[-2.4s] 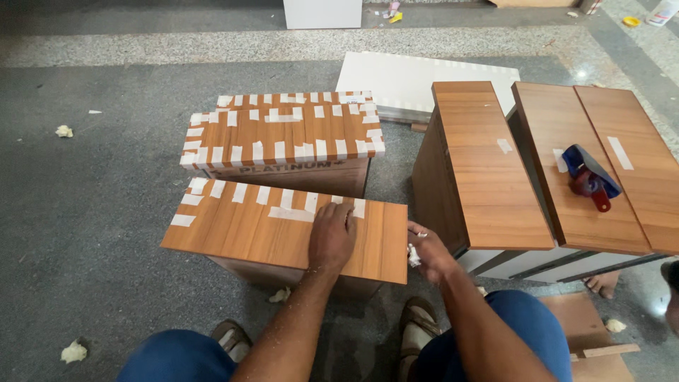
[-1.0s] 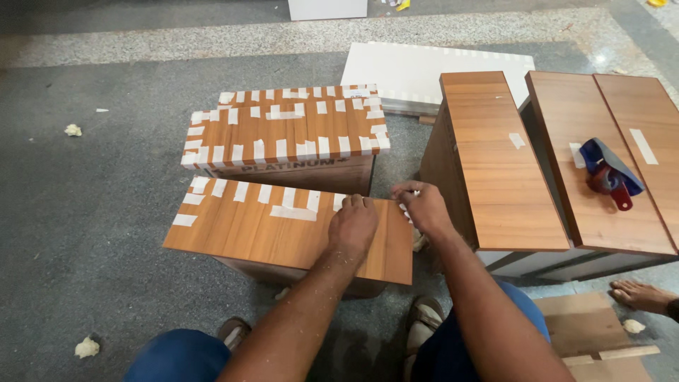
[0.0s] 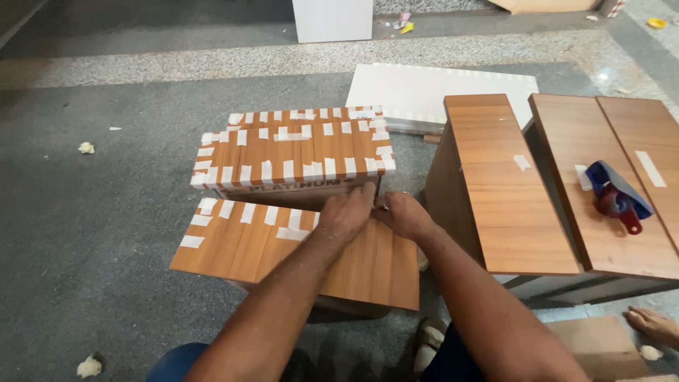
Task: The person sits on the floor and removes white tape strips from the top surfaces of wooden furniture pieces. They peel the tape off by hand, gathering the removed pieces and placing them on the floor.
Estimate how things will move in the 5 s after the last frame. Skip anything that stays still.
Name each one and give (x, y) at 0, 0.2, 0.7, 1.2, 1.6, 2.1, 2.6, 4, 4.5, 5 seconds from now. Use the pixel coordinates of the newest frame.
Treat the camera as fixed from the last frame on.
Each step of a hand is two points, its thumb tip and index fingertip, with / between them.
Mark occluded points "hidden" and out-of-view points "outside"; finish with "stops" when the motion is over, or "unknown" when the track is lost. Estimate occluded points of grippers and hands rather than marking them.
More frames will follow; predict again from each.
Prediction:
crumpled wad of white tape: (382, 208) (379, 208) (376, 202) (374, 195) (360, 204) (363, 210) (366, 215) (333, 200) (343, 209) (342, 209)
left hand: (364, 199)/(361, 195) (345, 210)/(341, 214) (350, 232)/(341, 231) (347, 226)/(342, 226) (341, 189)/(339, 189) (317, 224)/(316, 227) (317, 234)/(316, 229) (302, 202)/(301, 202) (296, 227)/(292, 227) (291, 229)/(291, 229)
right hand: (372, 214)/(377, 209) (378, 213)/(385, 212) (393, 218)/(396, 221) (372, 195)/(367, 197) (350, 215)/(356, 212) (367, 218)/(370, 221) (365, 214)/(369, 211) (330, 174)/(329, 194) (339, 198)/(328, 197) (336, 201)/(329, 203)

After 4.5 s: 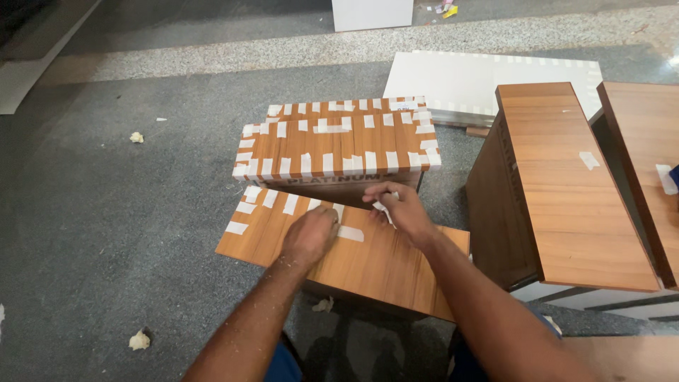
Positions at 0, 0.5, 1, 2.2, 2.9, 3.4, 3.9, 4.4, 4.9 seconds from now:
wooden drawer with wood-grain front: (348, 255) (348, 255) (348, 255) (348, 255) (348, 255) (331, 280) (329, 289) (329, 286) (329, 291)
crumpled wad of white tape: (384, 208) (383, 208) (365, 198) (369, 189) (344, 196) (337, 199) (319, 205) (325, 202) (328, 209)
left hand: (336, 224)/(331, 224) (330, 226)/(330, 226) (341, 206)/(335, 203) (313, 225)/(314, 215) (311, 211)/(310, 205) (322, 191)/(320, 194) (277, 243)/(271, 238) (274, 232)/(272, 230) (272, 243)/(271, 232)
right hand: (381, 196)/(369, 195) (377, 199)/(369, 201) (352, 210)/(351, 195) (367, 192)/(375, 193) (343, 201)/(337, 193) (326, 204)/(323, 192) (318, 212)/(304, 198) (310, 207)/(313, 210) (319, 208)/(309, 198)

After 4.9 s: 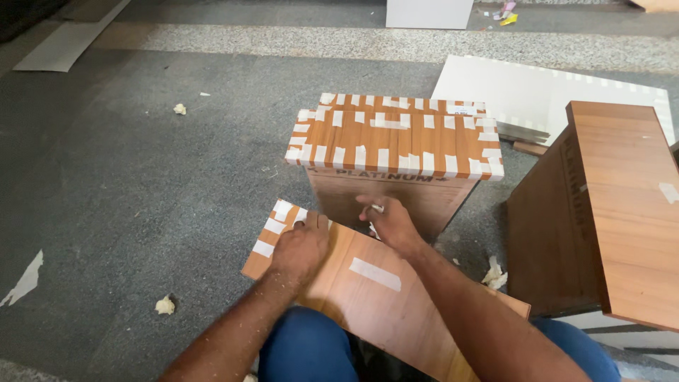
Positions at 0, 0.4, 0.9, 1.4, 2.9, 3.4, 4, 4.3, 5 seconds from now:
crumpled wad of white tape: (377, 212) (337, 214) (351, 217) hidden (337, 212) (343, 207) (329, 208) (317, 208) hidden
left hand: (317, 239)/(316, 228) (319, 229)/(316, 212) (291, 232)/(290, 228) (295, 229)/(294, 222) (295, 235)/(298, 227) (296, 237)/(301, 220) (308, 198)/(307, 197) (281, 205)/(281, 201) (271, 251)/(273, 247)
right hand: (369, 209)/(358, 198) (328, 237)/(338, 220) (340, 211)/(341, 221) (364, 216)/(366, 214) (342, 194)/(335, 194) (345, 192)/(339, 195) (321, 216)/(318, 206) (314, 211)/(319, 214) (342, 221)/(345, 226)

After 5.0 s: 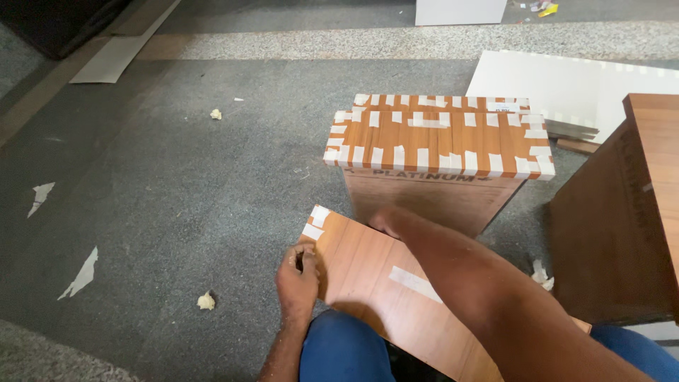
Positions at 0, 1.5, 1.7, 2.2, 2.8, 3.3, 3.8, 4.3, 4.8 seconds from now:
wooden drawer with wood-grain front: (419, 308) (413, 314) (411, 315) (410, 311) (411, 313) (410, 304) (412, 302) (406, 304) (415, 299)
crumpled wad of white tape: hidden hidden hidden hidden hidden (428, 243) (418, 229) (405, 233) (395, 229)
left hand: (309, 252)/(311, 249) (385, 243)/(380, 229) (384, 242)/(378, 227) (378, 237)/(369, 226) (379, 236)/(366, 225) (374, 242)/(363, 231) (357, 245)/(305, 236) (345, 257)/(316, 254) (347, 277)/(315, 274)
right hand: (375, 225)/(377, 230) (376, 235)/(366, 242) (378, 236)/(370, 246) (383, 252)/(375, 253) (391, 246)/(385, 252) (411, 227)/(409, 234) (425, 217)/(432, 219) (403, 231)/(400, 240) (395, 224)/(395, 225)

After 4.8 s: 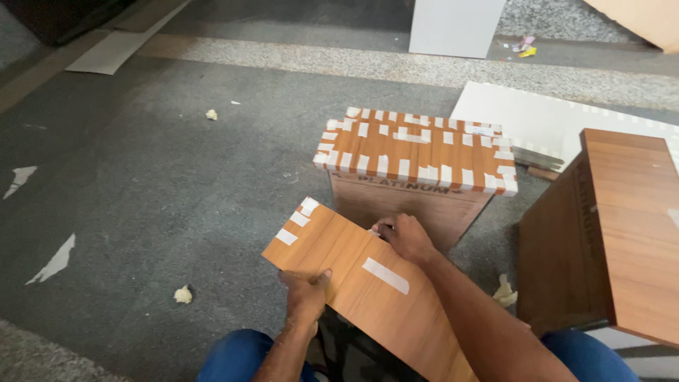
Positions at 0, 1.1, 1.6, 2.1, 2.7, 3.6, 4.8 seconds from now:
wooden drawer with wood-grain front: (389, 297) (399, 285) (398, 283) (398, 282) (396, 278) (397, 279) (402, 276)
crumpled wad of white tape: (376, 231) (377, 223) (383, 229) (384, 230) (384, 231) (384, 231) (397, 227)
white tape strip: (286, 237) (290, 234) (291, 238) (275, 227) (283, 238) hidden hidden
left hand: (327, 272)/(297, 268) (279, 249)/(283, 243) (281, 241)/(282, 233) (270, 229)/(265, 229) (275, 221)/(267, 224) (285, 255)/(287, 260) (295, 229)/(301, 220)
right hand: (376, 226)/(376, 228) (379, 221)/(369, 214) (367, 228)/(364, 227) (369, 228)/(366, 230) (371, 228)/(367, 229) stops

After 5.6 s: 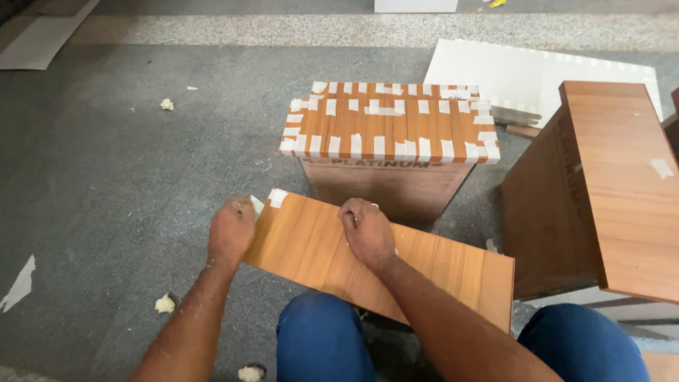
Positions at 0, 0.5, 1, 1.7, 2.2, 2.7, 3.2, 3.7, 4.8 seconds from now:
white tape strip: (256, 206) (250, 206) hidden hidden (244, 214) hidden hidden hidden hidden
left hand: (248, 199)/(248, 199) (257, 208)/(254, 212) (266, 217)/(266, 226) (278, 219)/(280, 225) (233, 188)/(243, 194) (253, 200)/(263, 204) (270, 215)/(270, 210) (271, 208)/(272, 204) (278, 182)/(278, 182)

